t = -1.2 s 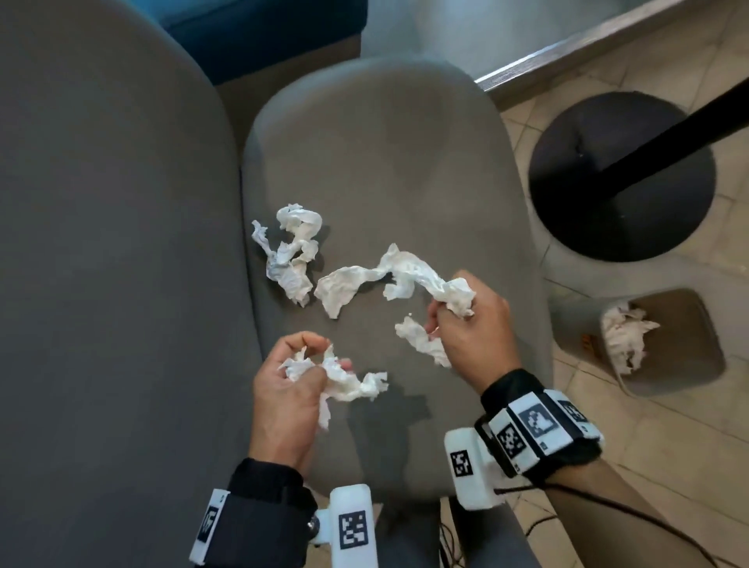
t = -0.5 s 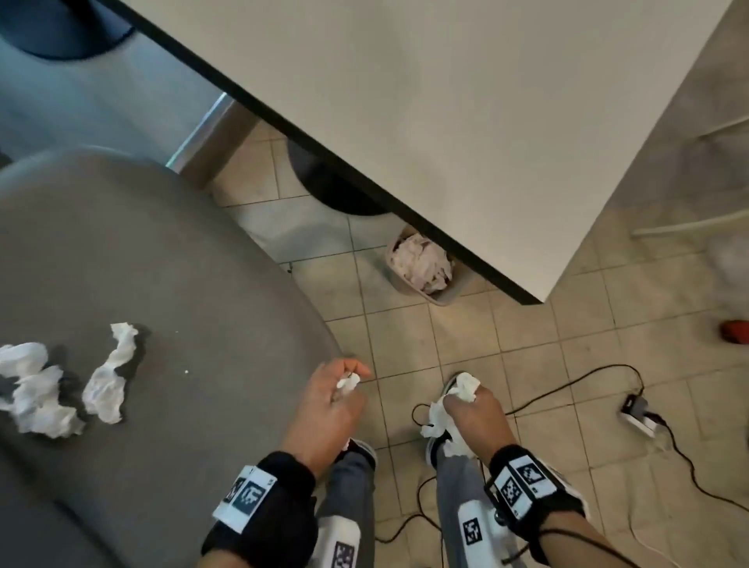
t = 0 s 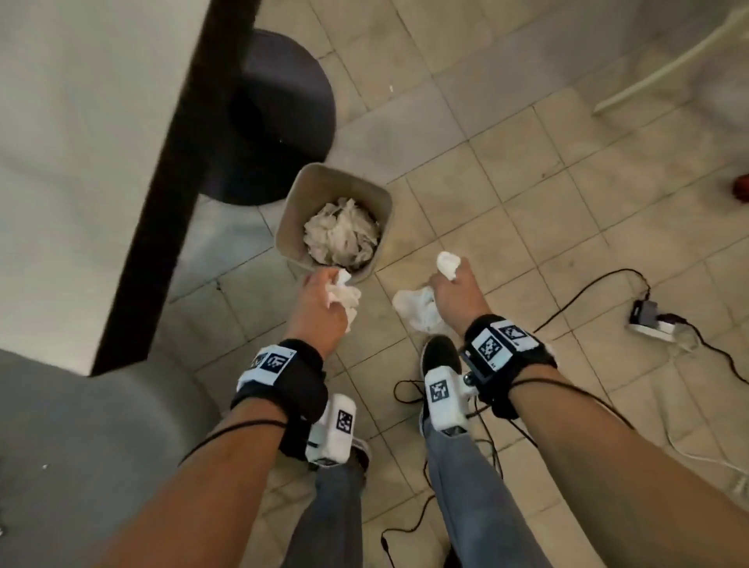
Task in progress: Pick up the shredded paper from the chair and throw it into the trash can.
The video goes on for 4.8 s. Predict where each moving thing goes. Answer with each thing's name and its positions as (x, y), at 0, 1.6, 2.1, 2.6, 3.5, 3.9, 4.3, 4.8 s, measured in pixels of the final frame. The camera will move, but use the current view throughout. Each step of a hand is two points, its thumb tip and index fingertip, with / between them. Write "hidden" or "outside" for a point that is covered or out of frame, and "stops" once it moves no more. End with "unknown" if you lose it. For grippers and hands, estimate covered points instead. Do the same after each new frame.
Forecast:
curled wad of white paper: outside outside outside outside outside outside outside (87, 524)
twisted strip of white paper: outside outside outside outside outside outside (3, 504) (163, 474)

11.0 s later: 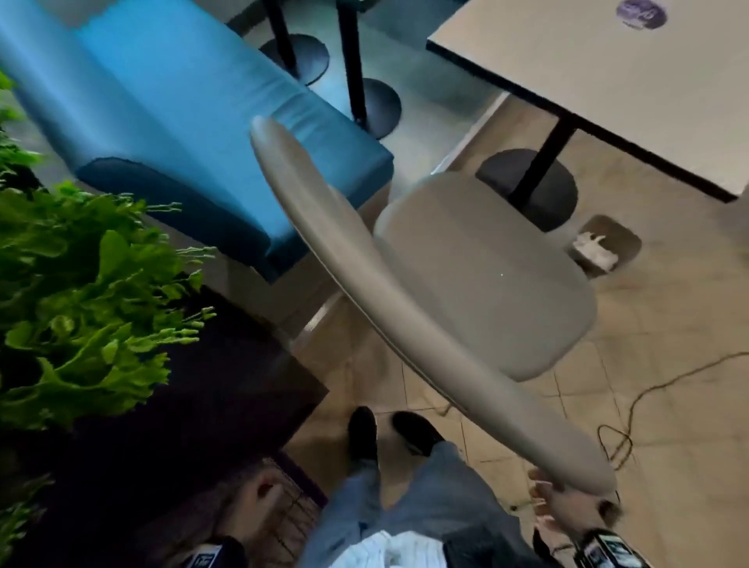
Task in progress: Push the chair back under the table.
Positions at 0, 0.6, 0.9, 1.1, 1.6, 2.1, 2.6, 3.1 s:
gray padded chair: (433, 305) (433, 305) (441, 304) (435, 302) (455, 278) (504, 218) (532, 190) (534, 181)
left hand: (287, 492)/(289, 484) (387, 361)/(381, 313) (386, 351)/(389, 278) (390, 344)/(383, 268) (441, 279)/(419, 221) (514, 187)/(493, 137) (583, 123)/(554, 80) (600, 98)/(567, 58)
right hand: (538, 508)/(536, 507) (452, 491)/(436, 461) (449, 428)/(482, 372) (438, 402)/(487, 365) (484, 324)/(529, 308) (568, 205)/(607, 199) (639, 127)/(669, 121) (656, 98)/(685, 95)

